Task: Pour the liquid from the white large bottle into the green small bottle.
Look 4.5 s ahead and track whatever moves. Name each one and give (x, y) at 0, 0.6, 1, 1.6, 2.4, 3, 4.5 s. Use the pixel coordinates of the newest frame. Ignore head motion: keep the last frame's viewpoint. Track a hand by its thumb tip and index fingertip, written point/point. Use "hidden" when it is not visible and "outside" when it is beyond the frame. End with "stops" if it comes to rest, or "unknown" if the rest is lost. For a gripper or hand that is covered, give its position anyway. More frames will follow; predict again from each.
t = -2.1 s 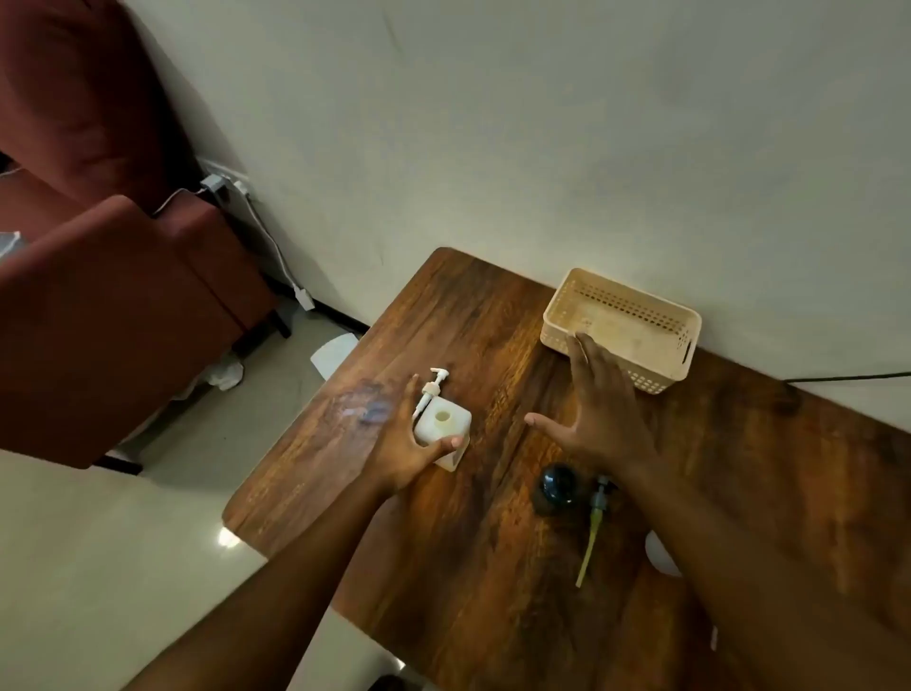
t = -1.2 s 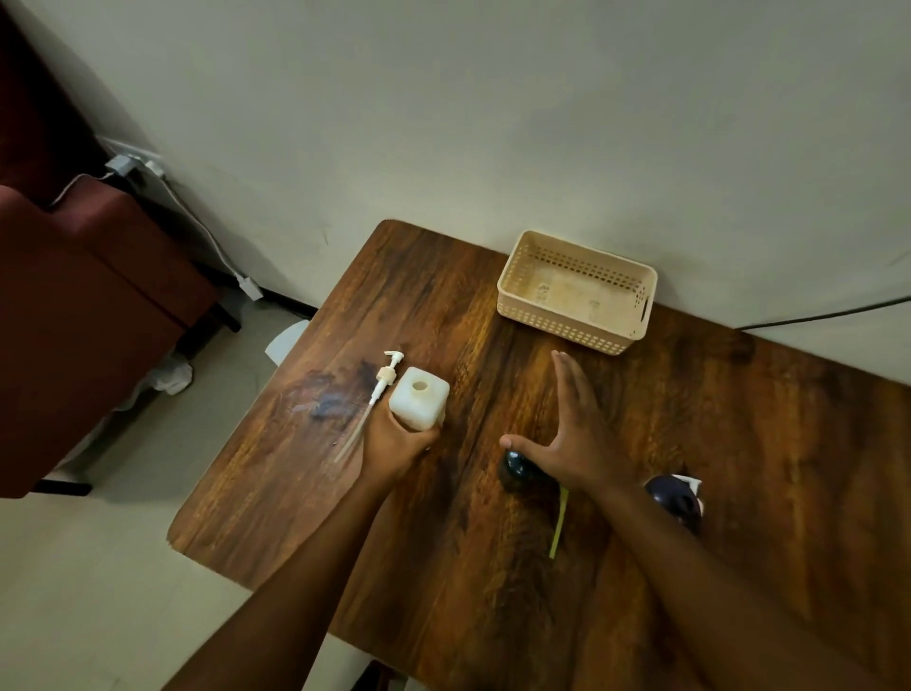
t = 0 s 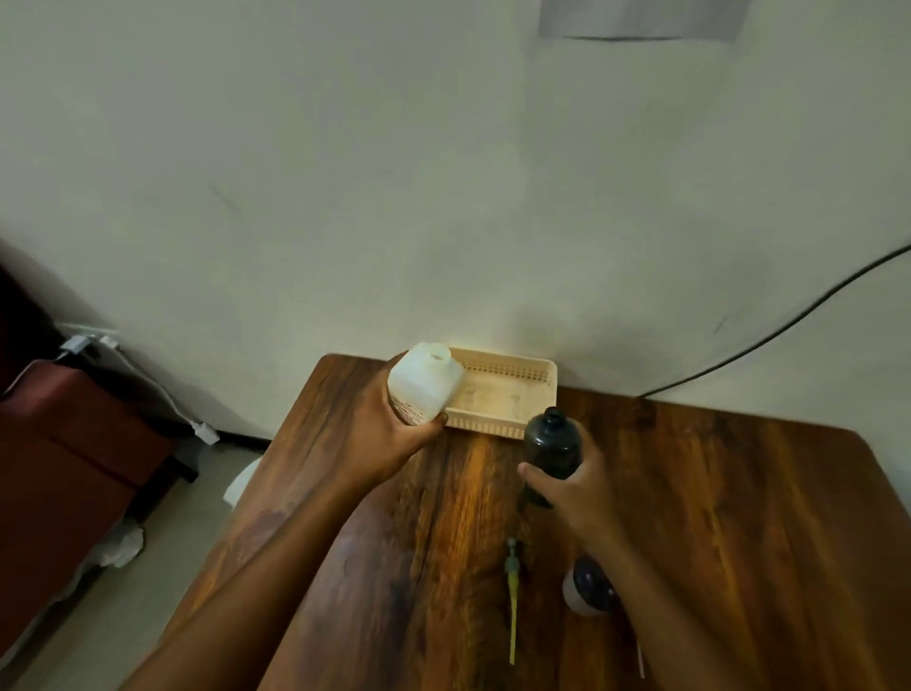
large white square bottle: (423, 385) (565, 207) (601, 154) (633, 117) (680, 49) (697, 26) outside
small green bottle: (549, 453) (698, 307) (758, 258) (783, 239) (882, 205) (898, 202) outside
left hand: (443, 423)/(427, 370) (559, 281)/(570, 163) (580, 229)/(608, 96) (595, 204)/(651, 47) (604, 151)/outside (611, 128)/outside (630, 96)/outside
right hand: (516, 469)/(544, 422) (618, 328)/(674, 261) (661, 275)/(709, 194) (672, 247)/(734, 164) (716, 223)/(796, 134) (718, 213)/(812, 121) (736, 195)/(863, 87)

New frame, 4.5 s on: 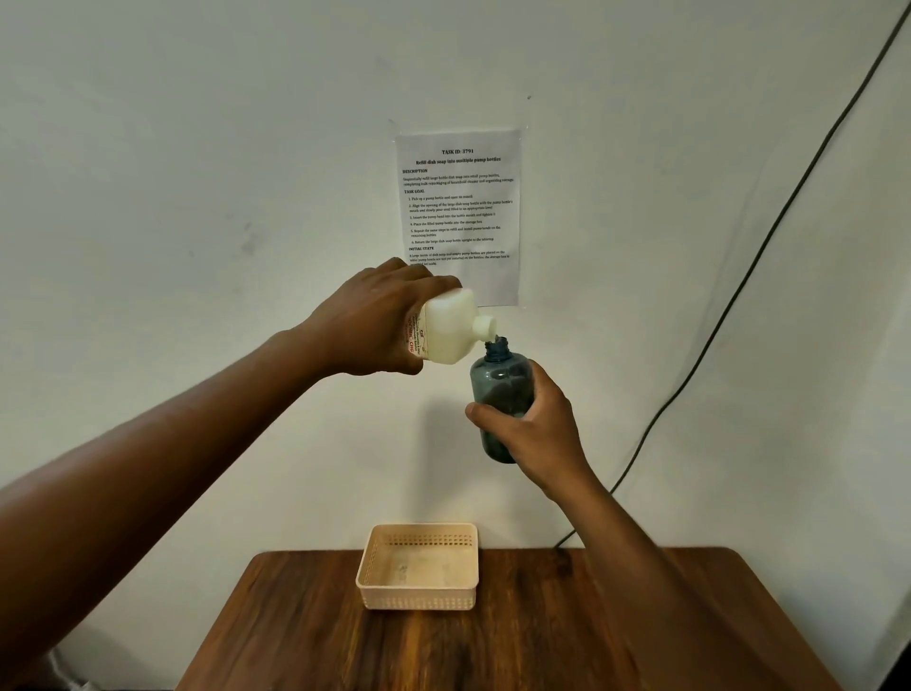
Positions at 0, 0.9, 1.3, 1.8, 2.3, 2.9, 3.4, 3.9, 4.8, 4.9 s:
large white square bottle: (444, 326) (444, 319) (443, 316) (444, 313) (444, 312) (447, 306) (444, 304) stops
small green bottle: (503, 402) (504, 395) (503, 394) (504, 391) (505, 390) (506, 385) (505, 384) stops
left hand: (423, 364)/(455, 284) (422, 355)/(456, 278) (420, 352)/(455, 273) (421, 350)/(456, 268) (422, 348)/(457, 265) (423, 342)/(459, 258) (420, 338)/(457, 257) (417, 337)/(456, 256) stops
right hand: (466, 405)/(499, 363) (468, 399)/(499, 357) (468, 397)/(498, 352) (468, 395)/(502, 348) (468, 393)/(500, 349) (471, 388)/(505, 340) (470, 387)/(506, 338) (468, 388)/(503, 338) stops

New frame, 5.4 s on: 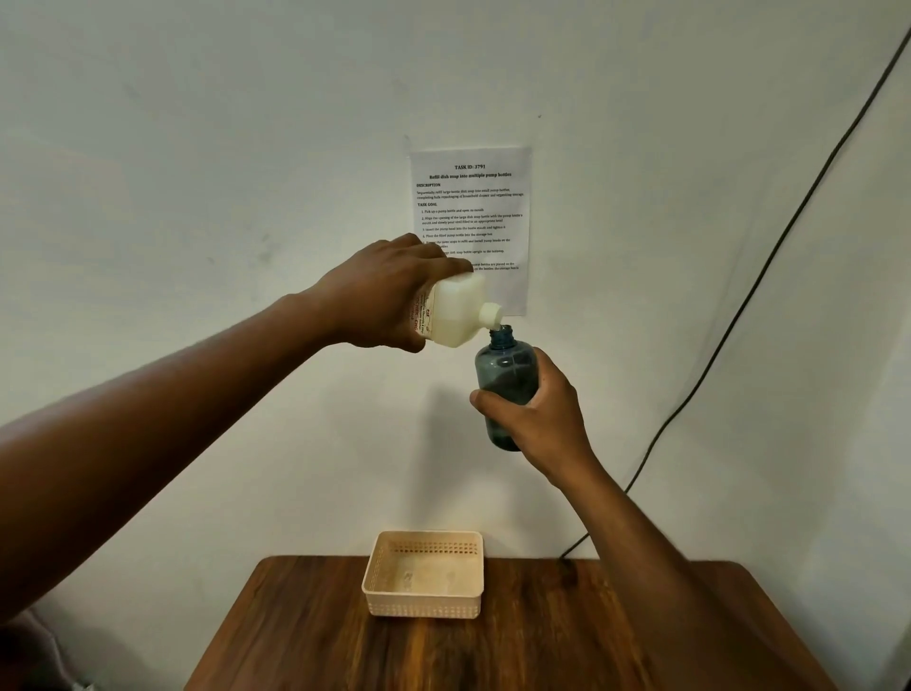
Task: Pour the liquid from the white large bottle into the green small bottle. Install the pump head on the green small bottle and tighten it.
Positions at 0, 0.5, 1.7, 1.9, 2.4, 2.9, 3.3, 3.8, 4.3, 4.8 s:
large white square bottle: (450, 309) (446, 312) (266, 575) (253, 643) outside outside outside outside stops
small green bottle: (507, 388) (502, 389) (353, 525) (329, 570) (314, 611) (316, 622) (329, 612) (457, 584) (523, 597) (525, 605)
left hand: (425, 340)/(464, 266) (419, 344)/(459, 270) (300, 608)/(271, 538) (284, 680)/(256, 605) outside outside outside (419, 640)/(394, 607) outside outside
right hand: (474, 391)/(504, 347) (468, 392)/(500, 348) (316, 553)/(347, 494) (291, 600)/(325, 536) (278, 645)/(311, 581) (282, 651)/(316, 593) (293, 638)/(327, 583) (428, 605)/(454, 555) (494, 613)/(519, 569) (496, 622)/(520, 577)

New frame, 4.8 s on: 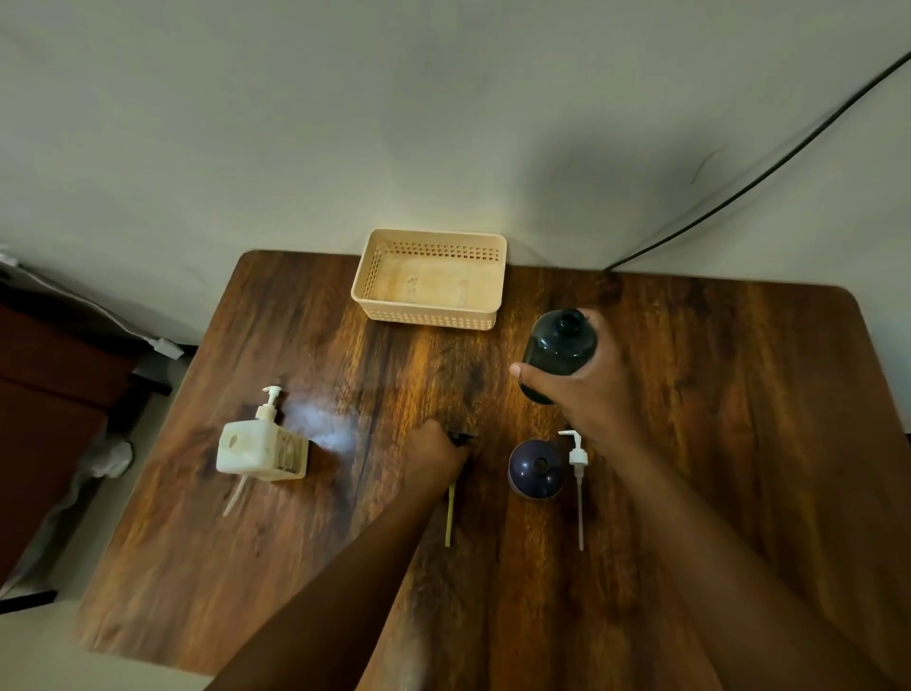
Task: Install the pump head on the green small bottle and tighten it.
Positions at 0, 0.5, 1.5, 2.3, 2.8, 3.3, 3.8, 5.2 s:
small green bottle: (557, 352) (558, 301) (536, 144) (560, 63) (573, 39) outside outside outside
green pump head with yellow tube: (454, 470) (427, 329) hidden hidden hidden hidden hidden hidden
left hand: (464, 448)/(451, 440) (440, 314)/(432, 321) unknown
right hand: (509, 368)/(555, 315) (504, 325)/(555, 258) (439, 173)/(537, 31) (442, 47)/outside (429, 14)/outside outside outside outside

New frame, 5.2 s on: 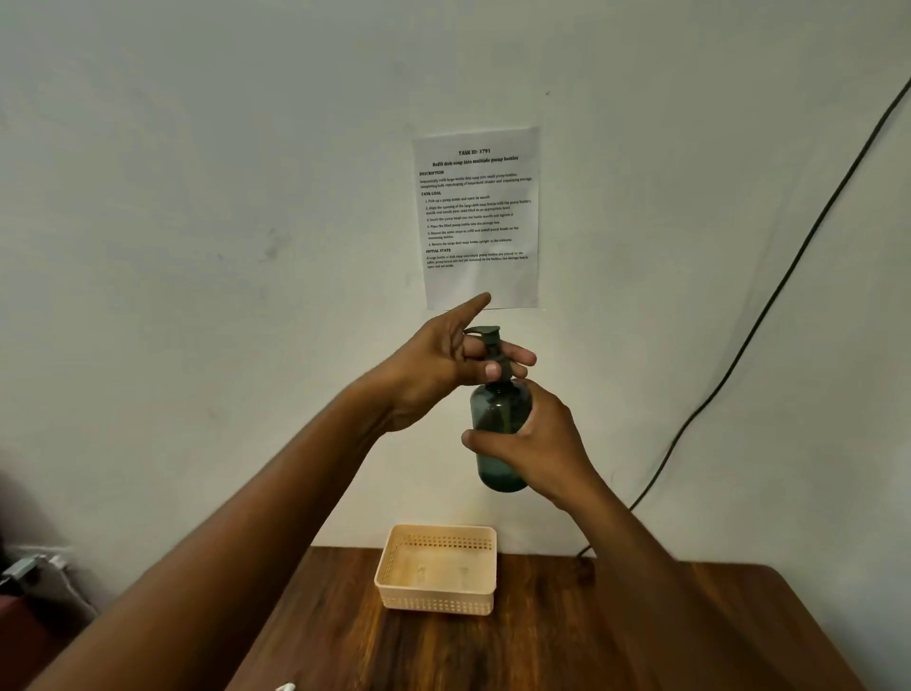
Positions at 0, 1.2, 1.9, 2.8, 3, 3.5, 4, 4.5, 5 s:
small green bottle: (501, 433) (503, 427) (505, 423) (481, 439) (455, 452) (425, 482) (409, 522) (406, 544) (403, 540)
green pump head with yellow tube: (494, 353) (496, 339) (500, 334) (476, 379) (451, 399) (427, 447) (413, 494) (406, 521) (402, 515)
left hand: (498, 372)/(485, 293) (513, 345)/(513, 303) (513, 360)/(515, 315) (425, 391)/(405, 355) (401, 419)/(384, 380) (378, 472)/(365, 438) (375, 510)/(363, 477) (376, 530)/(364, 498) (378, 526)/(365, 493)
right hand: (461, 430)/(491, 383) (462, 425)/(488, 378) (465, 420)/(491, 372) (450, 431)/(470, 399) (426, 448)/(445, 416) (401, 484)/(421, 453) (390, 529)/(408, 500) (386, 552)/(406, 522) (382, 543)/(417, 510)

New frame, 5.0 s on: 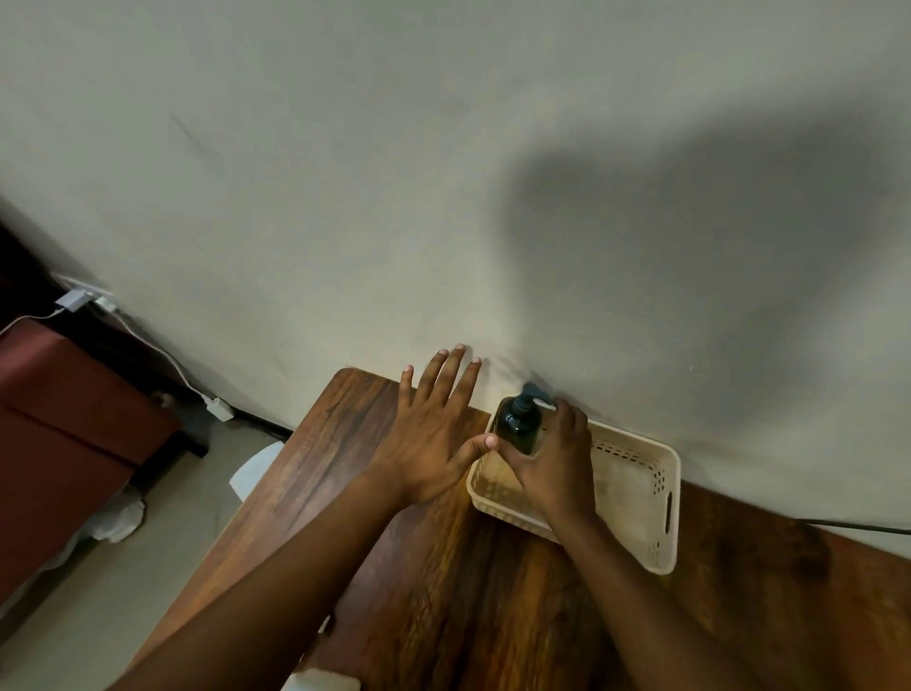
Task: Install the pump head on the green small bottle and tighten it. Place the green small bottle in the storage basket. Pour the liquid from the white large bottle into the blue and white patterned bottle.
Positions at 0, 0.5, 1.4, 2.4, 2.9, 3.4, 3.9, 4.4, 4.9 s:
large white square bottle: (322, 682) (322, 682) (322, 682) outside outside outside outside outside hidden
left hand: (494, 429)/(475, 356) (556, 590)/(509, 439) outside outside outside outside outside unknown
right hand: (490, 438)/(554, 394) (545, 586)/(637, 470) outside outside/(600, 674) outside outside outside unknown

